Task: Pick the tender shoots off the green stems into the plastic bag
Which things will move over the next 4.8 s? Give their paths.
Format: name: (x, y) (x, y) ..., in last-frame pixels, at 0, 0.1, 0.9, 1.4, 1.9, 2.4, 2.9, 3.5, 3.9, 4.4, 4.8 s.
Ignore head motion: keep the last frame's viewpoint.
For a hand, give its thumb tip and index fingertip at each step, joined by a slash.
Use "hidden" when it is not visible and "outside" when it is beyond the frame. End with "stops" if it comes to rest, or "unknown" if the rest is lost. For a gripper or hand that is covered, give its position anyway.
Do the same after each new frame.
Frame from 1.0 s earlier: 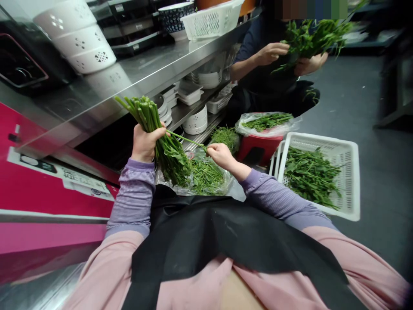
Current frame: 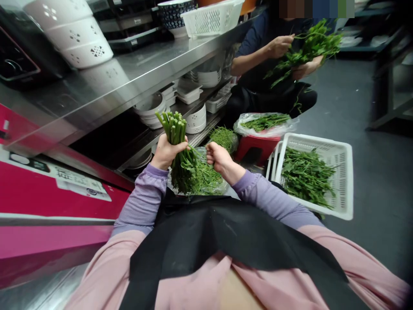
bunch of leafy green stems: (181, 154) (178, 156) (164, 156) (172, 156) (165, 153) (179, 151) (169, 147) (149, 141) (151, 142) (148, 140) (163, 146)
left hand: (189, 144)/(186, 141) (189, 146)/(186, 143) (170, 143)/(165, 141) (180, 143)/(177, 142) (174, 141)/(173, 138) (186, 143)/(183, 138) (178, 145)/(171, 139) (151, 128)/(145, 124) (154, 129)/(150, 124) (152, 125)/(146, 122) (168, 131)/(165, 128)
right hand: (207, 146)/(212, 149) (209, 141)/(212, 148) (198, 159)/(201, 158) (200, 144)/(199, 146) (258, 105)/(258, 112) (204, 157)/(203, 162) (211, 158)/(211, 160) (212, 149)/(209, 162) (216, 155)/(212, 158) (210, 169)/(212, 161) (209, 156)/(204, 161)

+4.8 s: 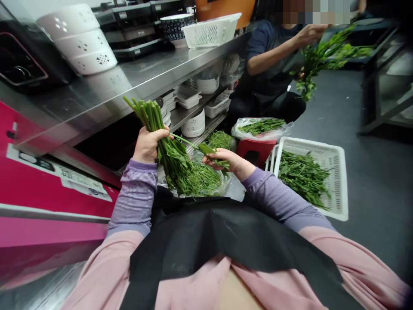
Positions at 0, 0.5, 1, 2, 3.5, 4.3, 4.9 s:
bunch of leafy green stems: (165, 146) (184, 155) (181, 152) (184, 155) (175, 157) (171, 155) (173, 150)
left hand: (170, 132)/(167, 129) (193, 143)/(191, 141) (191, 143)/(188, 140) (191, 142)/(189, 137) (177, 142)/(176, 138) (181, 145)/(180, 141) (180, 144)/(175, 138)
right hand: (208, 156)/(203, 161) (217, 150)/(218, 154) (217, 148)/(218, 153) (208, 160)/(211, 161) (184, 155)/(184, 153) (226, 124)/(227, 126) (203, 161)/(201, 162)

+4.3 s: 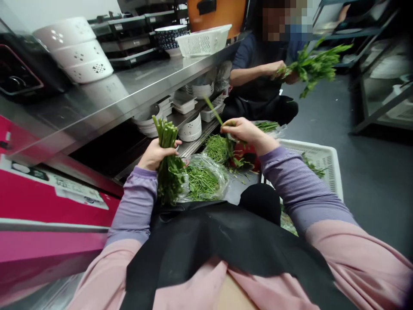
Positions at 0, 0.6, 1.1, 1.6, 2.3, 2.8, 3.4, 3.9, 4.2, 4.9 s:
bunch of leafy green stems: (168, 160) (170, 156) (145, 149) (144, 144) (138, 140) (140, 141) (139, 141) (155, 148) (159, 154) (177, 165)
left hand: (178, 150)/(177, 146) (177, 150)/(172, 144) (152, 141)/(147, 136) (141, 134)/(139, 128) (137, 130)/(133, 123) (139, 131)/(135, 125) (140, 131)/(134, 125) (159, 139)/(155, 134) (166, 144)/(162, 138) (181, 153)/(178, 149)
right hand: (222, 128)/(222, 130) (200, 166)/(198, 167) (212, 158)/(211, 160) (198, 165)/(200, 161) (212, 169)/(214, 167) (199, 164)/(200, 167) (212, 161)/(211, 160) (201, 154)/(202, 160) (215, 147)/(216, 152) (194, 155)/(196, 157)

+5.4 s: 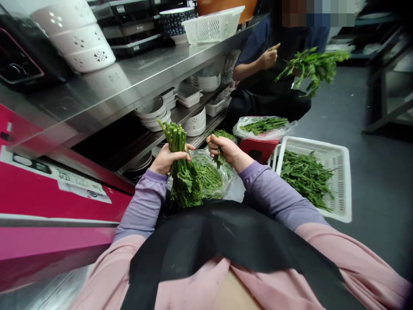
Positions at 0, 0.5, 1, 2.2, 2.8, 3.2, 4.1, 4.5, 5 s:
bunch of leafy green stems: (181, 165) (167, 159) (177, 163) (164, 156) (149, 161) (158, 154) (174, 154) (145, 145) (157, 148)
left hand: (189, 154)/(188, 151) (172, 146)/(171, 141) (180, 148)/(179, 141) (156, 137)/(153, 139) (141, 142)/(136, 141) (163, 139)/(161, 136) (180, 144)/(177, 140) (146, 132)/(142, 126) (152, 130)/(146, 126)
right hand: (207, 139)/(208, 143) (204, 160)/(206, 157) (185, 154)/(185, 154) (238, 124)/(236, 124) unknown

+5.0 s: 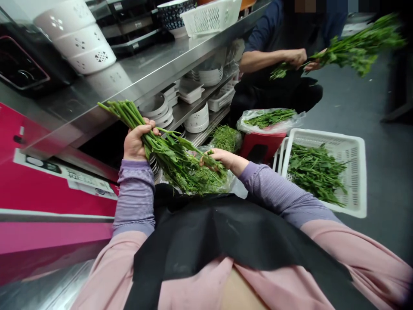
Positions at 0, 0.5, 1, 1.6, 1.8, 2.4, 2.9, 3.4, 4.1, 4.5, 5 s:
bunch of leafy green stems: (158, 146) (162, 146) (164, 145) (146, 139) (147, 141) (150, 140) (152, 143) (156, 144) (162, 148) (167, 152) (182, 157)
left hand: (151, 128)/(146, 125) (161, 125)/(156, 122) (164, 124)/(159, 122) (149, 121)/(142, 118) (147, 120)/(139, 117) (148, 122)/(143, 118) (149, 123)/(144, 118) (156, 125)/(150, 121) (163, 134)/(159, 129) (170, 138)/(165, 134) (191, 145)/(188, 141)
right hand: (204, 160)/(202, 163) (203, 159)/(203, 157) (209, 165)/(206, 164) (226, 155)/(225, 155) (220, 158)/(221, 155) (211, 156)/(213, 162) (210, 155)/(209, 156) (205, 162)/(204, 161) (202, 148)/(203, 149) (209, 145)/(209, 149) (191, 148)/(192, 153)

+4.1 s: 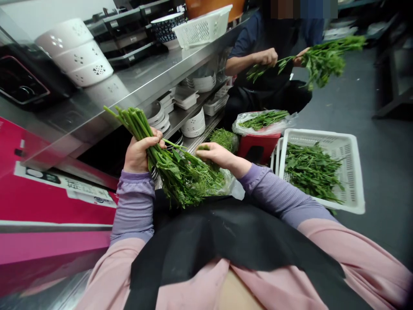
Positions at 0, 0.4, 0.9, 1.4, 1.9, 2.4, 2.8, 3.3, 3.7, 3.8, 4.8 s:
bunch of leafy green stems: (159, 155) (164, 158) (178, 163) (180, 163) (161, 162) (170, 157) (182, 161) (180, 164) (181, 167) (178, 165) (178, 158)
left hand: (160, 142)/(155, 137) (166, 144)/(161, 141) (187, 151)/(184, 147) (189, 154)/(187, 150) (164, 144)/(161, 140) (177, 147)/(174, 143) (186, 148)/(183, 142) (180, 151)/(181, 141) (183, 150)/(181, 147) (179, 148)/(177, 147) (186, 147)/(185, 141)
right hand: (198, 153)/(199, 154) (205, 149)/(205, 154) (187, 154)/(188, 158) unknown

